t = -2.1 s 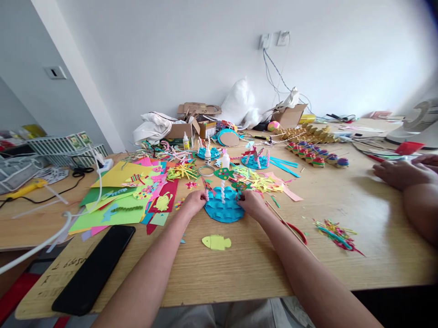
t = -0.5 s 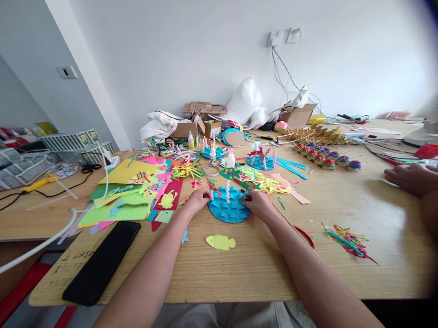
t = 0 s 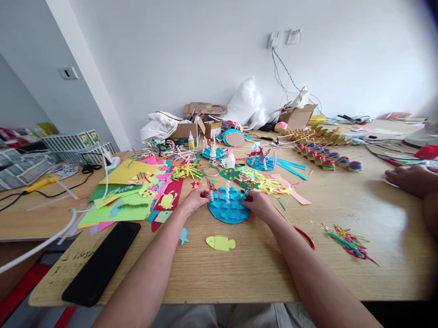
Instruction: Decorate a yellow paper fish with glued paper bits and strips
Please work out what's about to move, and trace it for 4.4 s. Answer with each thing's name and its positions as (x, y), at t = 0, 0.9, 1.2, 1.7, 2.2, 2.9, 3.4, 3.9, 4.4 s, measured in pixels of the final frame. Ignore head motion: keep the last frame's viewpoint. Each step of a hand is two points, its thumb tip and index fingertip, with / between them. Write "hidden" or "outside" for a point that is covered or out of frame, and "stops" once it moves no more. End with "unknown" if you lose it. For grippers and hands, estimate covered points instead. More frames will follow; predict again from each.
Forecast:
left hand: (210, 201)/(212, 199) (213, 197)/(213, 199) (213, 197)/(213, 198) (212, 197)/(213, 197) (213, 198)/(214, 198) (209, 194)/(210, 191) (216, 202)/(216, 208) unknown
right hand: (244, 203)/(246, 203) (244, 202)/(246, 204) (240, 200)/(244, 201) (241, 202)/(243, 200) (241, 202)/(243, 199) (246, 203)/(245, 201) (239, 210)/(237, 211) (231, 206)/(227, 189) (232, 207)/(226, 187)

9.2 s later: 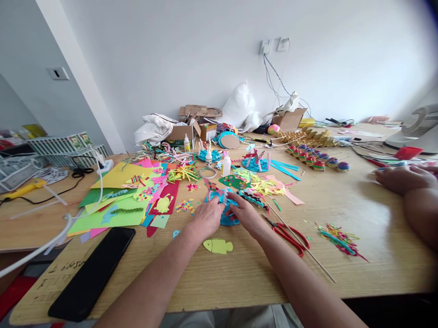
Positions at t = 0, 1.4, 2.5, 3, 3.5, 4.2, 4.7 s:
white glue bottle with yellow label: (227, 165) (227, 165) (227, 165) (227, 165) (227, 165) (225, 165) (271, 150)
left hand: (219, 209)/(223, 212) (201, 218)/(205, 221) (190, 254)/(193, 264) (169, 217)/(177, 216) (181, 196)/(185, 198) (155, 232)/(162, 233) (192, 249)/(199, 233)
right hand: (230, 207)/(223, 194) (233, 250)/(222, 244) (266, 262)/(255, 261) (269, 269)/(260, 268) (279, 221)/(272, 217) (224, 171)/(223, 167) (266, 155)/(266, 153)

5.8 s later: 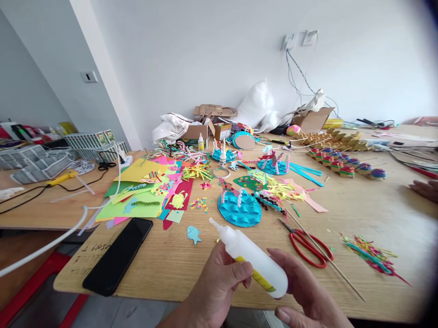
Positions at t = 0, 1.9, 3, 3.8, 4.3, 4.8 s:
white glue bottle with yellow label: (253, 261) (314, 243) (240, 229) stops
left hand: (254, 265)/(246, 247) (120, 309)/(141, 305) (228, 278)/(230, 255) stops
right hand: (276, 308)/(271, 257) (314, 243)/(306, 232) (233, 232)/(239, 227) stops

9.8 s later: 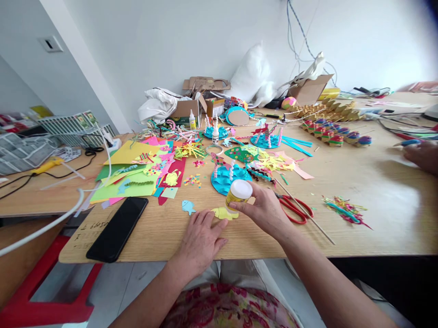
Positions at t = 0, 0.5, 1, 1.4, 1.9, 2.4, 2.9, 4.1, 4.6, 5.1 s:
white glue bottle with yellow label: (238, 194) (234, 192) (229, 191) (228, 190) (233, 192) (238, 193) (237, 193) (240, 197) stops
right hand: (228, 202)/(233, 197) (225, 200)/(230, 194) (220, 199)/(225, 192) (219, 199)/(224, 192) (224, 199)/(229, 193) (229, 201)/(234, 195) (228, 202)/(234, 196) stops

